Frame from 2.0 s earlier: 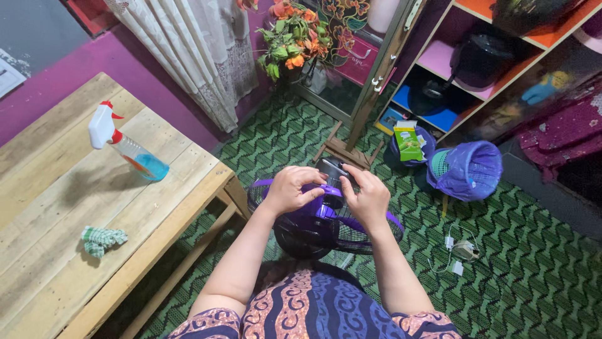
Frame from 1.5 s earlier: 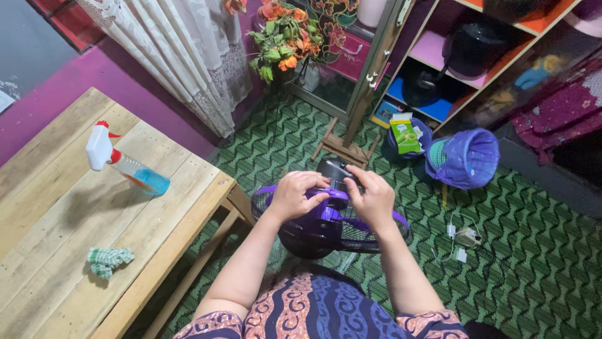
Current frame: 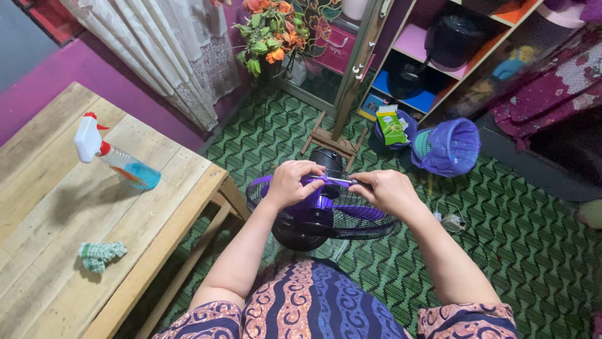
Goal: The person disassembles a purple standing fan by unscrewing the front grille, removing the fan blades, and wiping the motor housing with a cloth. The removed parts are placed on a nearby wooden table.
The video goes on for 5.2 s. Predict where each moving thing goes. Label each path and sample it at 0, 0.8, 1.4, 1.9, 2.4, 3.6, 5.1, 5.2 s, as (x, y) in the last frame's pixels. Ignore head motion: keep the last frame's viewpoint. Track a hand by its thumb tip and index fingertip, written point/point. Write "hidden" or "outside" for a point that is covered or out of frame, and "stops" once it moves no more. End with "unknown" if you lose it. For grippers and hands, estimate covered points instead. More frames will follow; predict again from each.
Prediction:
right hand: (350, 190)/(353, 177) (349, 189)/(358, 186) (350, 190)/(357, 181) (355, 189)/(365, 192) (346, 191)/(364, 188) (352, 187)/(365, 182) (356, 189)/(364, 190) (353, 190)/(367, 186)

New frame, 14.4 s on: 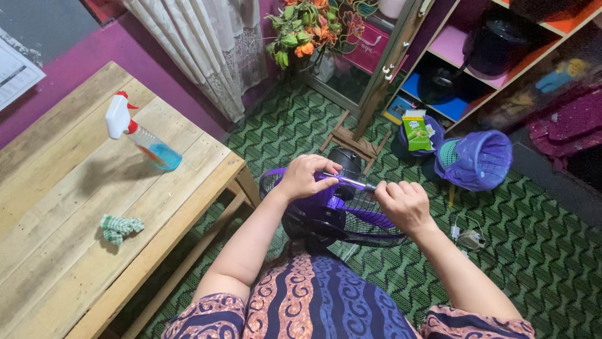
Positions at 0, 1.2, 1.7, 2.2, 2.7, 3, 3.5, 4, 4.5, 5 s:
right hand: (371, 191)/(383, 186) (379, 188)/(385, 195) (374, 194)/(390, 193) (382, 183)/(385, 191) (386, 187)/(388, 188) (374, 197)/(383, 190) (377, 192)/(380, 183) (376, 187)/(375, 181) (373, 192)/(377, 179) (373, 194)/(377, 186)

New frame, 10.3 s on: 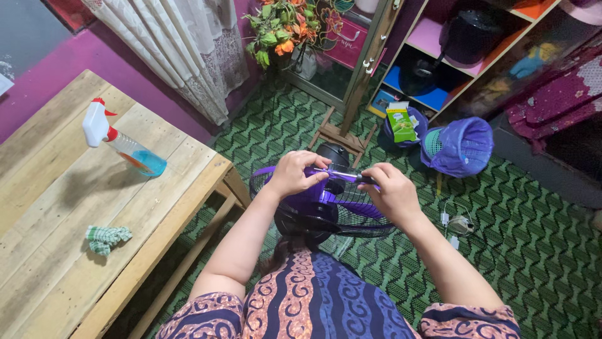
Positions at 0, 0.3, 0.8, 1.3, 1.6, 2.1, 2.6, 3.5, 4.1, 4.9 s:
left hand: (328, 175)/(322, 168) (328, 176)/(322, 170) (328, 175)/(323, 170) (328, 177)/(323, 170) (329, 177)/(323, 170) (329, 177)/(323, 170) (329, 177)/(323, 170) (324, 206)/(334, 162) stops

